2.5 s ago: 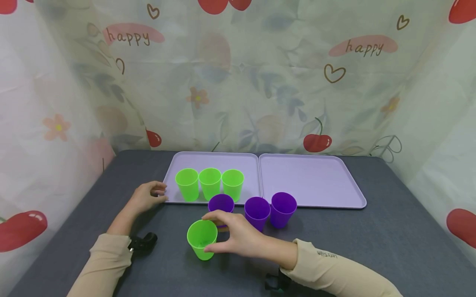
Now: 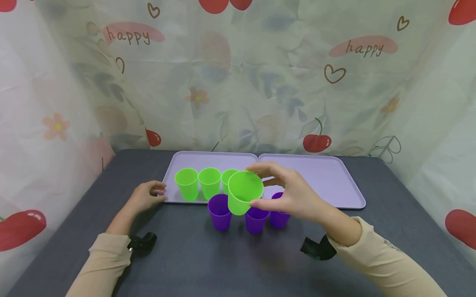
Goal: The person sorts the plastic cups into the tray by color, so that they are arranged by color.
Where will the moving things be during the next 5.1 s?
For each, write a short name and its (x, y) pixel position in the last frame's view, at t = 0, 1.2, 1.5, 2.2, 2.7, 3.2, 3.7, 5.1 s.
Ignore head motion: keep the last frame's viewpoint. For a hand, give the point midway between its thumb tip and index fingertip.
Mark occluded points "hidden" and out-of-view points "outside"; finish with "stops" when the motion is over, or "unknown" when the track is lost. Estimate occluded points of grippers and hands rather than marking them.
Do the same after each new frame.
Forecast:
green plastic cup: (244, 191) (265, 167) (266, 166) (265, 169) (262, 173) (258, 178) (255, 183) (254, 184)
right hand: (249, 186) (271, 162) (272, 160) (270, 163) (266, 166) (263, 170) (258, 175) (296, 170)

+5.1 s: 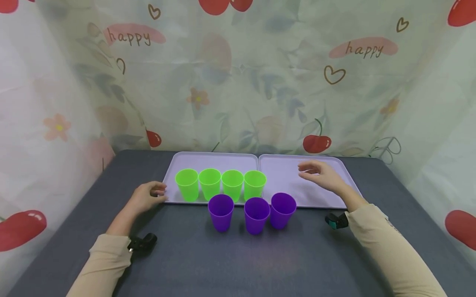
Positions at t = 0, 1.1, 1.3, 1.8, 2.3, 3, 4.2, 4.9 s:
purple plastic cup: (221, 212) (221, 212) (221, 212) (221, 212) (221, 211) (221, 203) (240, 171) (260, 159)
left hand: (170, 192) (170, 189) (171, 183) (209, 192) (226, 203) (226, 195) (244, 167) (262, 157)
right hand: (296, 170) (348, 199) stops

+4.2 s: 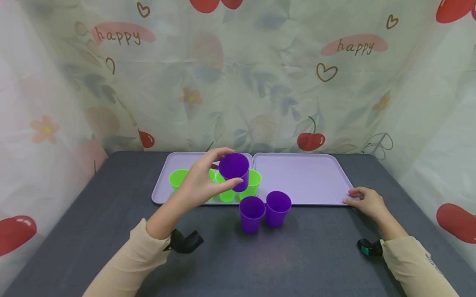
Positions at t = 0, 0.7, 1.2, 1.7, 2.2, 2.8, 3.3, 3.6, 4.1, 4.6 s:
purple plastic cup: (234, 171) (254, 158) (266, 162) (269, 169) (273, 172) (273, 177) (273, 181) stops
left hand: (238, 166) (256, 156) (267, 160) (272, 165) (276, 168) (274, 173) (274, 177) (274, 179) (272, 169) (261, 173)

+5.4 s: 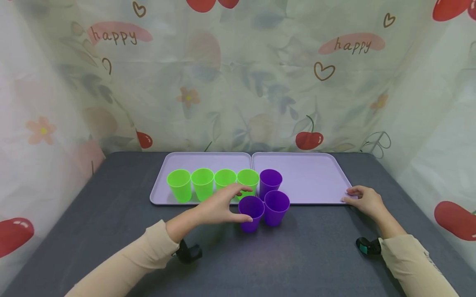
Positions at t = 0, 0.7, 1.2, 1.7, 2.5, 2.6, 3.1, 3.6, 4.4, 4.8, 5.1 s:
purple plastic cup: (251, 213) (251, 212) (249, 207) (251, 197) (255, 185) (255, 183) (266, 178) (283, 167) (298, 174) (295, 180) (294, 183)
left hand: (251, 202) (253, 204) (251, 198) (252, 190) (255, 179) (256, 178) (267, 172) (282, 164) (297, 169) (295, 174) (293, 177)

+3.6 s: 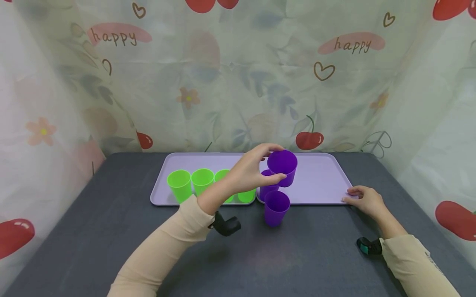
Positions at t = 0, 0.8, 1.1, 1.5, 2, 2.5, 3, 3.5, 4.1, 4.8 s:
purple plastic cup: (283, 167) (298, 174) (295, 180) stops
left hand: (282, 164) (297, 169) (296, 174) (293, 177) (294, 177) (291, 174) (281, 183) (274, 198) stops

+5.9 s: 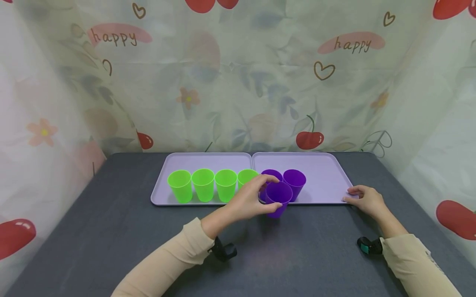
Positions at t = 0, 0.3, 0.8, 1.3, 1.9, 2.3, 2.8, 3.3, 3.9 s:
purple plastic cup: (278, 199) (280, 198) (287, 194) (301, 191) (311, 187) (318, 187) (320, 186) (318, 185) (316, 185)
left hand: (277, 192) (279, 191) (287, 189) (298, 186) (308, 183) (316, 182) (318, 181) (317, 180) (315, 178)

